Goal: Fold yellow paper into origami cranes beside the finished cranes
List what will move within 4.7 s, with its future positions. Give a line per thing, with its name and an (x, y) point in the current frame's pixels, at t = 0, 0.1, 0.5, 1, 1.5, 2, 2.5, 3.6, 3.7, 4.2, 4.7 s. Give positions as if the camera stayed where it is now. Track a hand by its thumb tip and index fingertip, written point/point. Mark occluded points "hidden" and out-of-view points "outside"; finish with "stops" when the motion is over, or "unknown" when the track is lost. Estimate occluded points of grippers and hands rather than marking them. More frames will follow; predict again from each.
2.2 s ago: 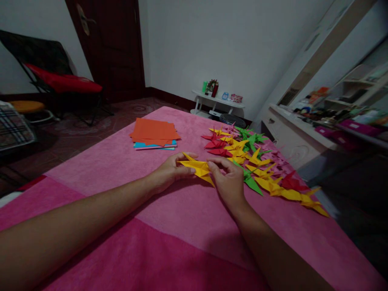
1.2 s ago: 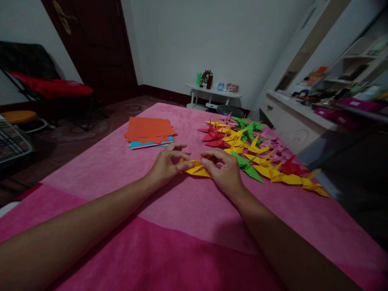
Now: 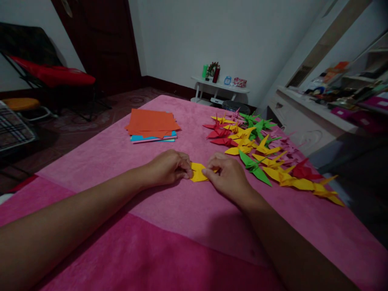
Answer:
partly folded yellow origami paper: (198, 172) (201, 171) (201, 175) (200, 178) (199, 182) (200, 184) stops
left hand: (187, 174)/(191, 180) (188, 174)/(191, 180) (193, 169)/(192, 163) (187, 174)/(192, 164) (193, 188)/(193, 189) (192, 191)/(194, 183) (192, 192)/(196, 185) (190, 191)/(193, 192) (189, 191)/(193, 192) (187, 192)/(193, 195) (198, 192)/(194, 195)
right hand: (206, 170)/(207, 174) (208, 164)/(208, 164) (206, 173)/(208, 171) (207, 167)/(205, 166) (207, 186)/(201, 183) (207, 188)/(201, 180) (206, 189)/(199, 181) (205, 192)/(200, 188) (206, 192)/(200, 188) (206, 193)/(202, 192) (205, 192)/(205, 196)

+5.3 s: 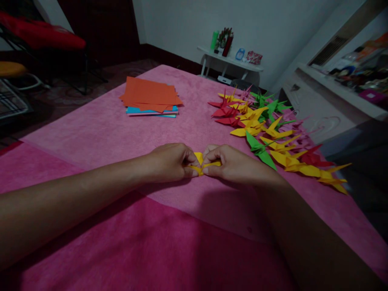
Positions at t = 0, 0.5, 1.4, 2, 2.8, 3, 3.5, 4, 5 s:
partly folded yellow origami paper: (200, 165) (200, 164) (199, 164) (197, 163) (203, 155) (203, 153) (200, 144) (205, 148) (200, 152)
left hand: (198, 174)/(195, 176) (197, 169)/(195, 172) (193, 171)/(188, 170) (188, 169)/(183, 166) (203, 166)/(200, 140) (205, 160)/(202, 147) (199, 152)/(194, 136) (202, 152)/(203, 149) (202, 161)/(200, 150)
right hand: (206, 172)/(211, 176) (205, 171)/(209, 175) (205, 172)/(207, 173) (204, 173)/(206, 170) (209, 172)/(209, 169) (210, 158)/(208, 147) (209, 148)/(212, 134) (205, 154)/(210, 136) (214, 150)/(207, 148)

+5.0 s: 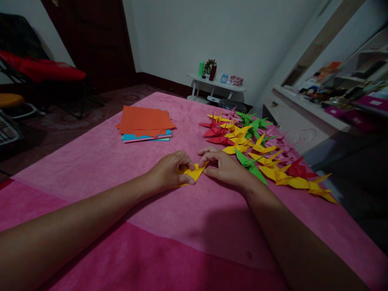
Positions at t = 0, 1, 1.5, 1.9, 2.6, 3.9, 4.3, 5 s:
partly folded yellow origami paper: (194, 173) (196, 173) (195, 174) (195, 173) (195, 172) (185, 168) (189, 151) (189, 162)
left hand: (196, 183)/(194, 171) (196, 176)/(194, 178) (194, 179)/(192, 175) (195, 179)/(187, 181) (192, 185)/(183, 180) (187, 159)/(186, 163) (168, 137)/(180, 136) (186, 157)/(184, 168)
right hand: (207, 170)/(200, 169) (205, 168)/(207, 171) (202, 168)/(204, 169) (200, 171)/(204, 168) (204, 175)/(206, 170) (203, 157)/(203, 171) (200, 156)/(203, 158) (198, 159)/(199, 168)

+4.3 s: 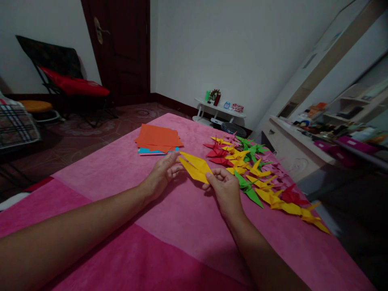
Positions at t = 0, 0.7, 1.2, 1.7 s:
partly folded yellow origami paper: (196, 168) (195, 177) (195, 174) (190, 185)
left hand: (182, 156)/(189, 155) (193, 173)/(191, 183) (196, 180)/(196, 180) (186, 191)/(192, 182)
right hand: (205, 173)/(206, 176) (202, 176)/(202, 184) (201, 176)/(199, 180) (201, 181)/(203, 175)

